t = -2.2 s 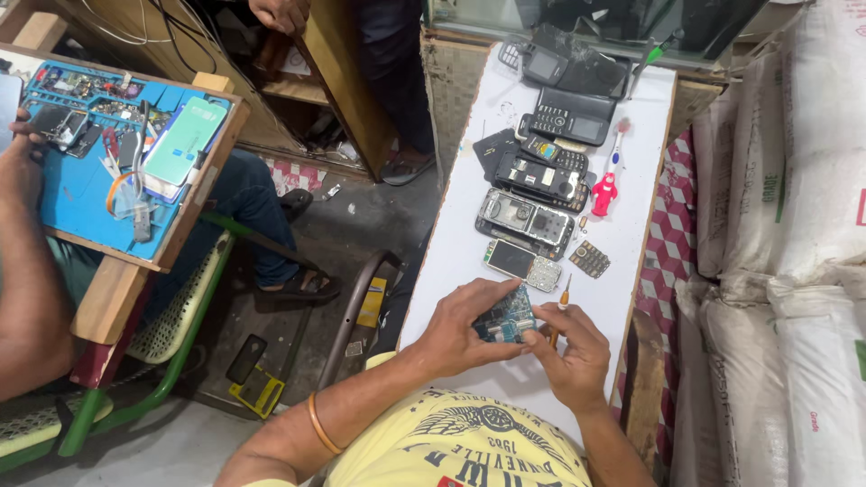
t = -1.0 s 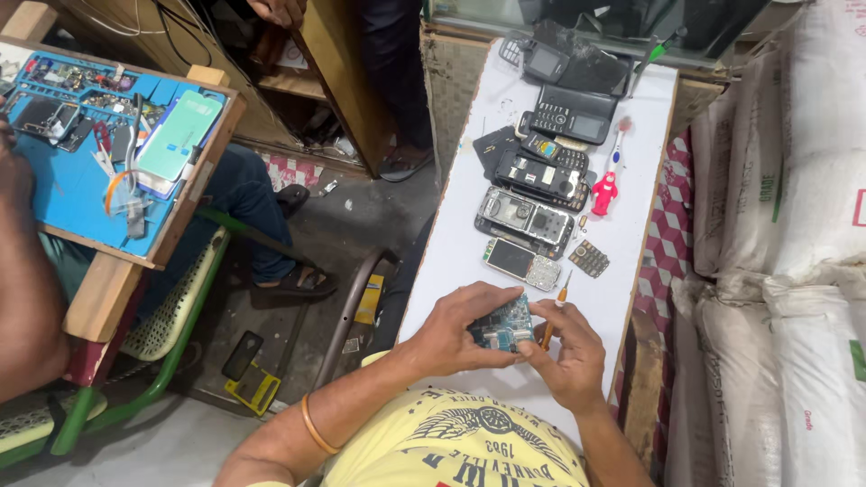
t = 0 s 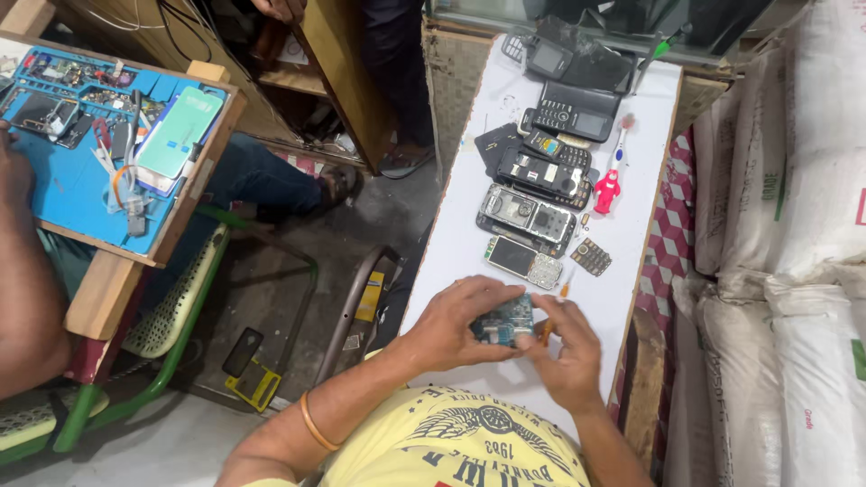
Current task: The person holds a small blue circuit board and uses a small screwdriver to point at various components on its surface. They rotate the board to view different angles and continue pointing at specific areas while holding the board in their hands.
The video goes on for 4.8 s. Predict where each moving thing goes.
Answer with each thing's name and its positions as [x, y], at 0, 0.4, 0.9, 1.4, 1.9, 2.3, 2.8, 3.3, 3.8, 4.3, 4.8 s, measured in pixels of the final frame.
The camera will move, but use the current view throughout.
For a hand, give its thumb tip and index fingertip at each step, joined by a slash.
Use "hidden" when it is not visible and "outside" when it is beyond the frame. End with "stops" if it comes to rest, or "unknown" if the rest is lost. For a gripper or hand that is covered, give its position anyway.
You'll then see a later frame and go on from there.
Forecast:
small blue circuit board: [503, 323] [519, 314] [527, 316] [527, 326] [523, 324] [522, 320] [519, 320] [521, 313] [521, 294] stops
small orange screwdriver: [555, 311] [576, 296] [570, 307] [564, 315] [565, 315] [562, 313] [558, 310] [562, 332] [564, 339] stops
left hand: [512, 355]/[520, 289] [514, 349]/[509, 258] [502, 301]/[514, 281] [507, 309]/[519, 291] [500, 310]/[512, 292] [496, 306]/[506, 290] [492, 306]/[503, 286] [495, 301]/[501, 279] [497, 285]/[502, 265] stops
right hand: [523, 339]/[536, 298] [564, 315]/[555, 310] [574, 325]/[574, 316] [570, 337]/[566, 326] [570, 332]/[566, 325] [571, 324]/[561, 319] [565, 333]/[562, 327] [565, 326]/[555, 321] [565, 321]/[556, 312] [559, 325]/[553, 321] [561, 322]/[553, 314]

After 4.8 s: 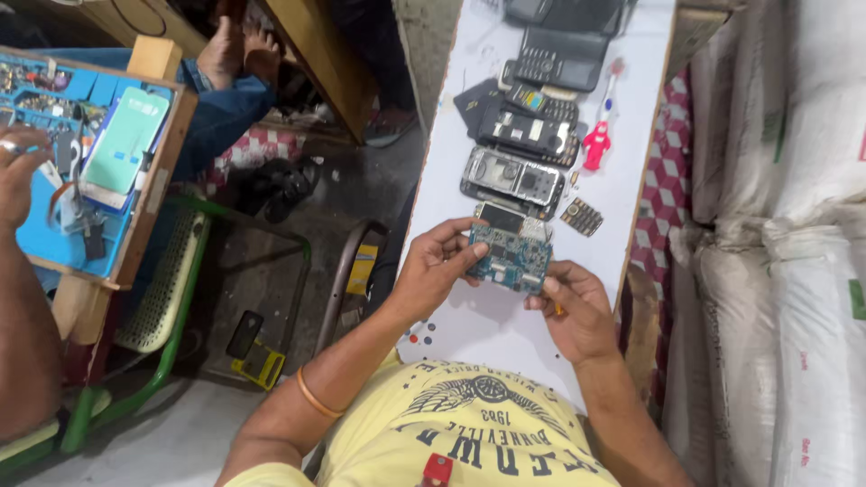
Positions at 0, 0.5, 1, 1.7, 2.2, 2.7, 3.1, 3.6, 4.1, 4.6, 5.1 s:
small blue circuit board: [510, 258] [517, 272] [510, 273] [506, 278] [515, 281] [512, 277] [513, 276] [514, 278] [511, 274] [509, 276] [504, 266]
small orange screwdriver: [555, 300] [557, 299] [551, 297] [551, 286] [570, 249] [579, 256] [578, 256] [578, 256] [574, 258] [576, 265] [573, 270]
left hand: [483, 250]/[489, 224] [487, 260]/[495, 238] [483, 261]/[492, 236] [482, 266]/[489, 239] [501, 313]/[493, 242] [500, 314]/[488, 240] [499, 313]/[489, 234] [500, 317]/[492, 245] [498, 315]/[488, 245] [495, 314]/[486, 247] [489, 306]/[477, 234]
right hand: [552, 282]/[544, 274] [562, 287]/[554, 283] [559, 285]/[546, 281] [556, 284]/[545, 278] [564, 267]/[559, 258] [556, 270]/[556, 255] [558, 268]/[559, 253] [560, 270]/[558, 256] [552, 272]/[552, 252] [547, 273]/[550, 258] [545, 285]/[548, 260]

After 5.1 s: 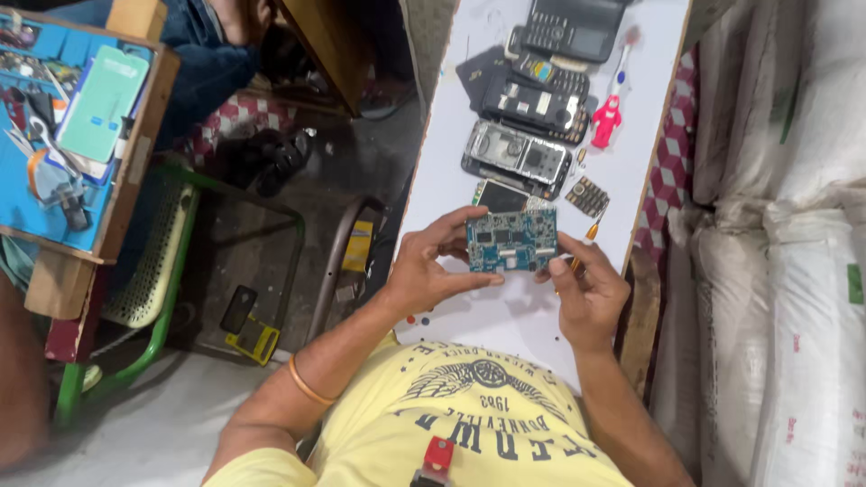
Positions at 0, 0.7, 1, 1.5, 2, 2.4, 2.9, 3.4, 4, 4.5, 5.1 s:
small blue circuit board: [511, 241] [504, 242] [504, 244] [502, 245] [504, 248] [504, 253] [507, 252] [523, 267] [526, 265] [527, 258] [532, 266]
small orange screwdriver: [585, 246] [587, 262] [585, 264] [590, 251] [580, 256] [581, 251] stops
left hand: [495, 283]/[484, 207] [483, 280]/[479, 205] [482, 282]/[479, 207] [482, 281]/[477, 208] [484, 283]/[480, 209] [481, 289]/[481, 213] [485, 282]/[487, 208] [500, 294]/[519, 214] [500, 292]/[517, 214] [500, 283]/[514, 209] [504, 291]/[523, 213]
right hand: [554, 261]/[558, 235] [542, 273]/[556, 260] [541, 276]/[554, 260] [545, 276]/[562, 246] [547, 278]/[555, 250] [542, 284]/[558, 237] [539, 289]/[557, 240] [541, 301]/[555, 245] [573, 266]/[558, 245] [580, 254]/[569, 244] [582, 263]/[573, 251]

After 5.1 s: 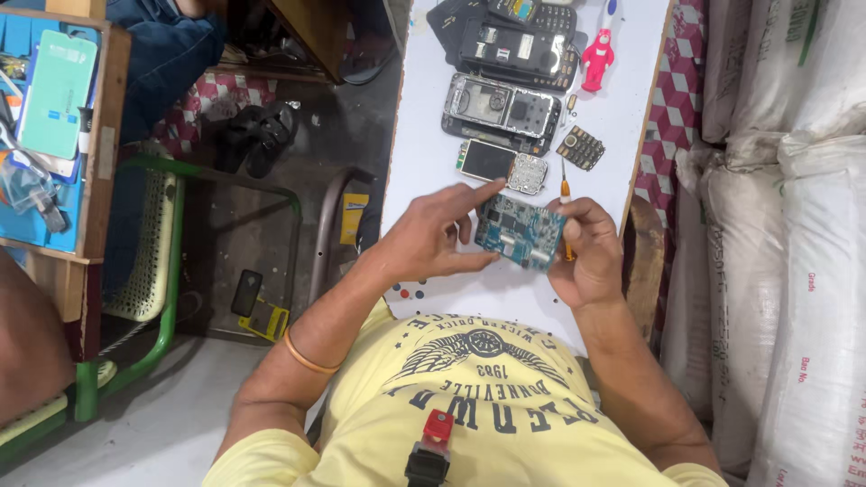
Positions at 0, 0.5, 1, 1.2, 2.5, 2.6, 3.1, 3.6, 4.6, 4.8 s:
small blue circuit board: [520, 231] [516, 239] [514, 232] [510, 232] [498, 247] [498, 246] [492, 251] [498, 253] [498, 253] [495, 231]
left hand: [491, 261]/[505, 176] [502, 258]/[513, 233] [494, 234]/[498, 181] [494, 224]/[497, 183] [495, 219]/[496, 200] [495, 220]/[498, 200] [499, 229]/[499, 211] [506, 241]/[506, 212] [505, 234]/[506, 211] [492, 214]/[489, 187]
right hand: [573, 225]/[564, 212] [551, 231]/[554, 223] [549, 223]/[555, 206] [545, 225]/[552, 206] [535, 224]/[536, 203] [530, 225]/[530, 205] [525, 227]/[526, 214] [525, 229]/[524, 208] [526, 227]/[525, 209] [532, 225]/[531, 198]

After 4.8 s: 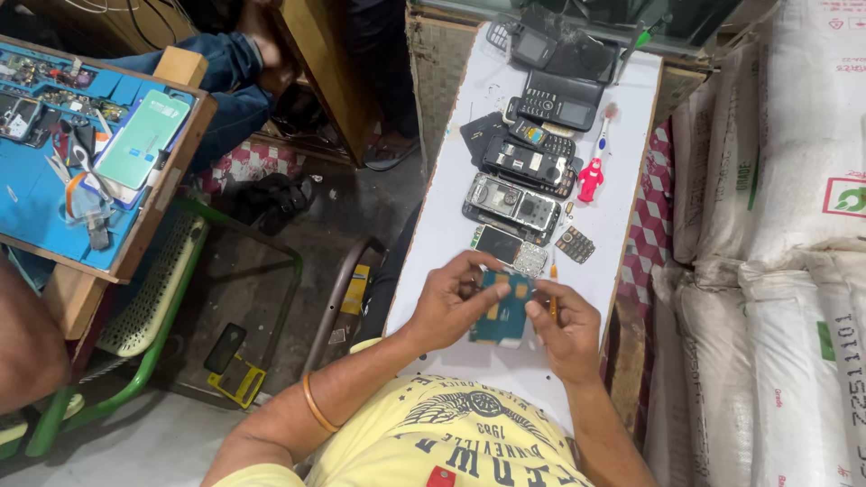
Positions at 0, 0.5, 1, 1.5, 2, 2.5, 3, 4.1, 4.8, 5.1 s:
small blue circuit board: [502, 307] [505, 305] [514, 308] [518, 310] [515, 313] [511, 311] [510, 312] [503, 315] [510, 304] [507, 281]
left hand: [503, 291]/[502, 269] [497, 280]/[493, 265] [496, 282]/[496, 270] [495, 285]/[497, 275] [496, 288]/[504, 275] [502, 292]/[501, 276] [504, 293]/[507, 277] [508, 292]/[511, 278] [510, 283]/[517, 263] [505, 258]/[509, 237]
right hand: [532, 307]/[533, 285] [525, 312]/[522, 301] [536, 308]/[530, 296] [539, 306]/[532, 297] [533, 308]/[526, 300] [530, 309]/[524, 300] [526, 313]/[520, 303] [521, 315]/[516, 306] [532, 305]/[527, 292] [528, 311]/[524, 299]

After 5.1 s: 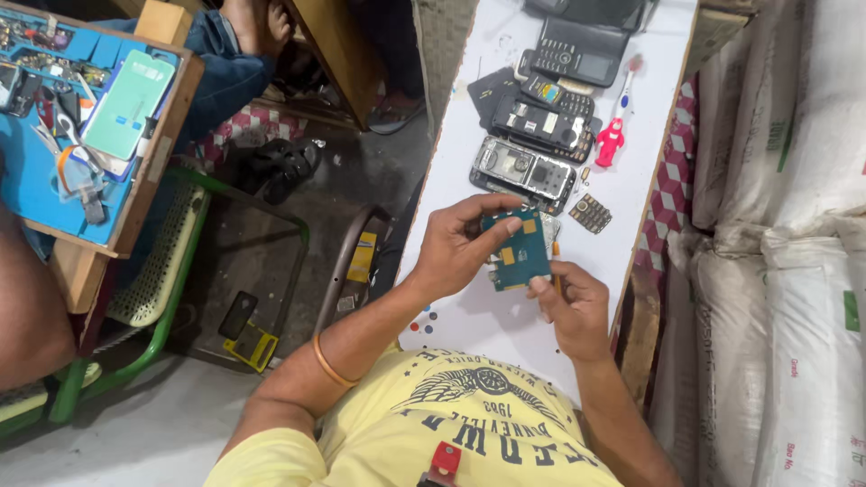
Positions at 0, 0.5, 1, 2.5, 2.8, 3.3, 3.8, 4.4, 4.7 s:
small blue circuit board: [517, 250] [520, 249] [521, 249] [531, 249] [539, 247] [529, 246] stops
small orange screwdriver: [556, 265] [560, 266] [561, 262] [567, 262] [572, 258] [563, 252] stops
left hand: [515, 226]/[520, 204] [517, 231]/[522, 206] [513, 230]/[511, 202] [508, 233]/[509, 208] [510, 310]/[516, 205] [514, 299]/[508, 204] [521, 269]/[516, 205] [523, 292]/[524, 211] [524, 298]/[525, 205]
right hand: [538, 281]/[534, 269] [539, 283]/[536, 275] [543, 283]/[539, 274] [552, 281]/[551, 272] [557, 277]/[555, 275] [550, 279]/[546, 272] stops

